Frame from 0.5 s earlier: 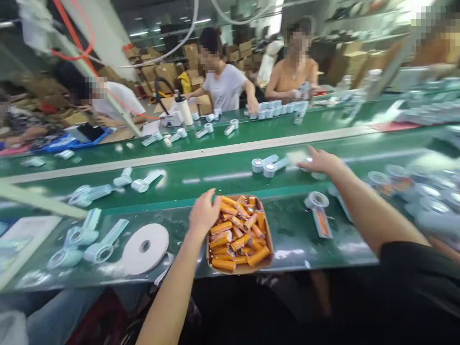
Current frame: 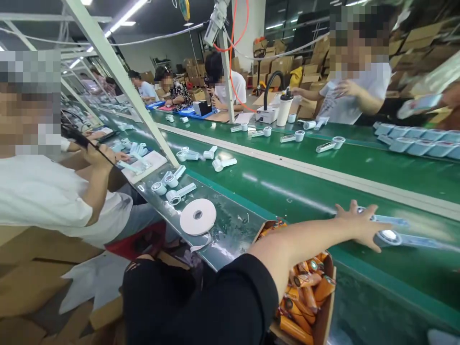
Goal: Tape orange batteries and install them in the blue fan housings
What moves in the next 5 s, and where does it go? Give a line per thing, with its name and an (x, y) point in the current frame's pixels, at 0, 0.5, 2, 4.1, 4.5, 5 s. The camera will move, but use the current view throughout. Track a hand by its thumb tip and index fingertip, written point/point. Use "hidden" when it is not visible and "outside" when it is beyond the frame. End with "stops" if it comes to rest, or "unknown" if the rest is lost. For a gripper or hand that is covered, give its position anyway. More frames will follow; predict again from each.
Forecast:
white tape roll: (198, 217) (198, 217) (187, 210) (205, 214) (224, 229) (228, 237)
pair of blue fan housings: (326, 195) (289, 179) (233, 212) hidden hidden hidden
blue fan housing: (224, 164) (224, 164) (217, 156) hidden hidden hidden
orange battery: hidden hidden hidden (284, 235) (295, 243) (295, 262)
left hand: (380, 249)/(389, 224) (268, 198)/(275, 178) (187, 215)/(190, 206) (211, 239)/(208, 218) (215, 245)/(224, 233) (215, 249)/(230, 243)

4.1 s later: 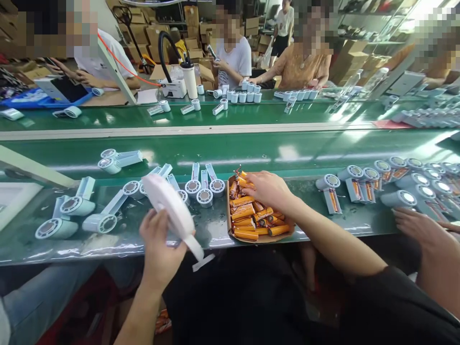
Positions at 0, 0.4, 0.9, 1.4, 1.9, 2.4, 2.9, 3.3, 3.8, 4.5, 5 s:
white tape roll: (168, 206) (198, 208) (205, 211) (210, 212) (216, 211) (253, 211) (251, 217) (251, 217) (251, 217) (251, 217) (247, 215)
blue fan housing: (120, 162) (120, 162) (120, 162) (120, 162) (120, 162) (120, 162) (141, 165) (216, 157) (239, 168) (243, 157) (259, 148)
orange battery: (244, 183) (259, 176) (271, 181) (269, 197) (278, 191) (333, 182) (327, 178) (310, 126) (251, 148) (248, 156) (267, 148)
left hand: (188, 229)/(173, 211) (196, 231)/(199, 212) (198, 234)/(210, 215) (204, 233)/(219, 215) (228, 231)/(226, 211) (248, 219)/(245, 195) (157, 158)/(148, 166) (211, 155)/(212, 158) (235, 162)/(236, 163) (245, 153)/(247, 152) (231, 238)/(245, 218)
right hand: (242, 188)/(244, 185) (259, 164)/(246, 169) (261, 189)/(272, 174) (249, 208)/(263, 210) (261, 198)/(260, 185) (325, 184)/(338, 173) (326, 190)/(338, 202) (308, 152)/(323, 139) (248, 160)/(246, 153) (244, 164)/(244, 163) (268, 170)/(267, 178)

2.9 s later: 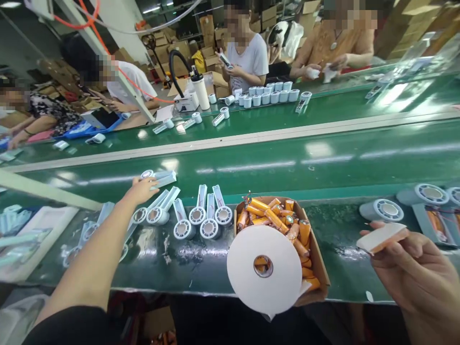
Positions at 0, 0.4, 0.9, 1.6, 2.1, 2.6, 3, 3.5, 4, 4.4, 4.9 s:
white tape roll: (264, 267) (264, 267) (264, 267) (264, 267) (257, 259) (175, 215) (212, 231) (220, 233) (226, 232) (275, 276) (263, 291)
blue fan housing: (158, 181) (232, 164) (252, 179) (254, 175) (320, 182) stops
blue fan housing: (153, 176) (153, 176) (153, 176) (153, 176) (153, 176) (153, 176) (153, 176) (153, 176) (153, 176) (153, 176) (206, 171)
orange battery: (383, 240) (347, 172) (261, 173) (259, 178) (300, 185) stops
orange battery: hidden hidden hidden hidden hidden hidden (291, 224) (281, 237) (282, 235) (362, 184) (330, 197)
left hand: (165, 181)/(157, 189) (220, 174)/(221, 176) (247, 179)/(248, 180) (258, 169)/(261, 167) (237, 290)/(254, 266) (205, 245)/(189, 223) (211, 259)/(214, 240) (211, 256)/(226, 241) (221, 259)/(234, 242) (259, 311)/(271, 270) (207, 176)/(210, 177)
right hand: (378, 237)/(403, 257) (344, 185)/(370, 164) (261, 179)/(258, 171) (257, 182)/(258, 180) (283, 203)/(284, 210) (249, 301)/(251, 287) (291, 223)/(276, 208) (270, 247)/(266, 214) (265, 247)/(261, 215) (361, 184)/(378, 168) (323, 199)/(337, 181)

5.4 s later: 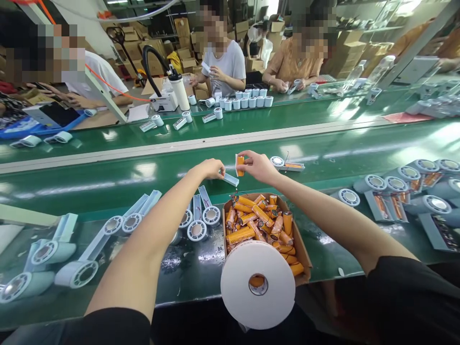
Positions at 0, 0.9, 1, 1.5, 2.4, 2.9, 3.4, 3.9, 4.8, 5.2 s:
white tape roll: (257, 285) (257, 285) (257, 285) (257, 285) (261, 295) (199, 238) (200, 239) (202, 240) (217, 249) (211, 241)
blue fan housing: (225, 176) (229, 173) (229, 172) (233, 170) (240, 168) (276, 183) stops
orange battery: (240, 165) (234, 178) (235, 179) (243, 170) (249, 167) (274, 196) stops
orange battery: hidden hidden hidden hidden hidden hidden (238, 233) (260, 230) (261, 236) (260, 240)
left hand: (220, 179)/(222, 178) (228, 169)/(231, 168) (229, 169)/(231, 168) (244, 258)/(256, 227) (234, 302)/(261, 299) (205, 260)/(198, 244) unknown
right hand: (237, 168)/(236, 159) (232, 183)/(231, 178) (231, 183)/(232, 179) (271, 174)/(265, 171) (250, 166)/(254, 164) outside/(248, 317) (237, 234)/(232, 229) (265, 240)/(267, 216) (258, 254)/(270, 246) (258, 258)/(251, 227)

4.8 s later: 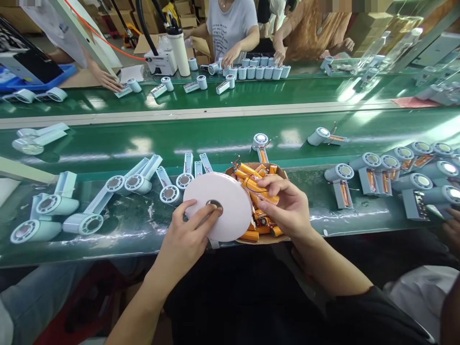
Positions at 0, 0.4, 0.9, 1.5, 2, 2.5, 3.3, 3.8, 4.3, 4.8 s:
white tape roll: (216, 206) (212, 196) (223, 197) (257, 237) (200, 198) stops
blue fan housing: (206, 163) (206, 163) (206, 163) (206, 163) (208, 174) (202, 163) (235, 151) (232, 151) (235, 149) (238, 150)
orange battery: (260, 190) (258, 196) (264, 192) (333, 163) (312, 175) (304, 175) (288, 145) (245, 150) (244, 156) hidden
left hand: (197, 225)/(219, 210) (195, 217)/(220, 202) (209, 219)/(235, 203) (247, 254)/(260, 228) (209, 188)/(212, 179) (219, 179)/(206, 173) (224, 162)/(228, 164) (231, 155)/(234, 156) (236, 151)/(238, 152) (244, 149)/(244, 151)
right hand: (256, 203)/(268, 199) (255, 210)/(250, 186) (258, 207)/(260, 189) (321, 168)/(327, 162) (306, 183)/(325, 164) (301, 182)/(312, 163) (284, 157)/(294, 130) (242, 152)/(238, 144) (246, 161)/(242, 157) (245, 161)/(246, 165)

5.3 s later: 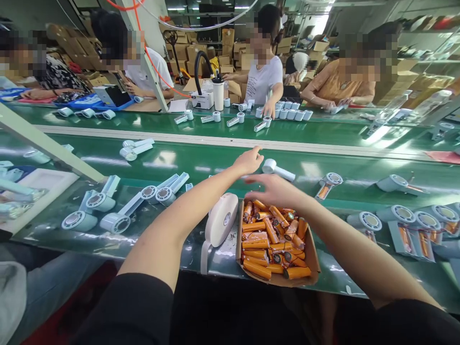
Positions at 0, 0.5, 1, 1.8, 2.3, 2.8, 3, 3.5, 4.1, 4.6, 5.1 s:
white tape roll: (222, 219) (211, 241) (218, 238) (209, 247) (226, 262) (221, 260) (223, 251) (255, 321) (258, 231) stops
blue fan housing: (221, 211) (221, 211) (221, 211) (221, 211) (221, 211) (221, 211) (221, 211) (221, 211) (219, 206) (255, 175) (256, 177)
orange battery: hidden hidden hidden (278, 208) (268, 229) (258, 246) (262, 232) (388, 212) (357, 238) (338, 195) (265, 174)
left hand: (260, 158)/(261, 150) (258, 132)/(258, 128) (204, 227)/(205, 207) (195, 235)/(188, 220) (216, 241)/(211, 226) (215, 248)/(210, 229) (216, 241)/(209, 225) (242, 281)/(239, 263) (218, 218)/(218, 211) (237, 185)/(245, 184) (253, 174)/(253, 176)
right hand: (248, 194)/(244, 181) (231, 218)/(229, 219) (281, 235)/(253, 224) (273, 212)/(271, 198) (279, 237)/(274, 246) (263, 265)/(253, 227) (262, 240)/(261, 208) (366, 214)/(387, 205) (354, 234)/(365, 227) (333, 196)/(346, 185) (266, 175)/(260, 169)

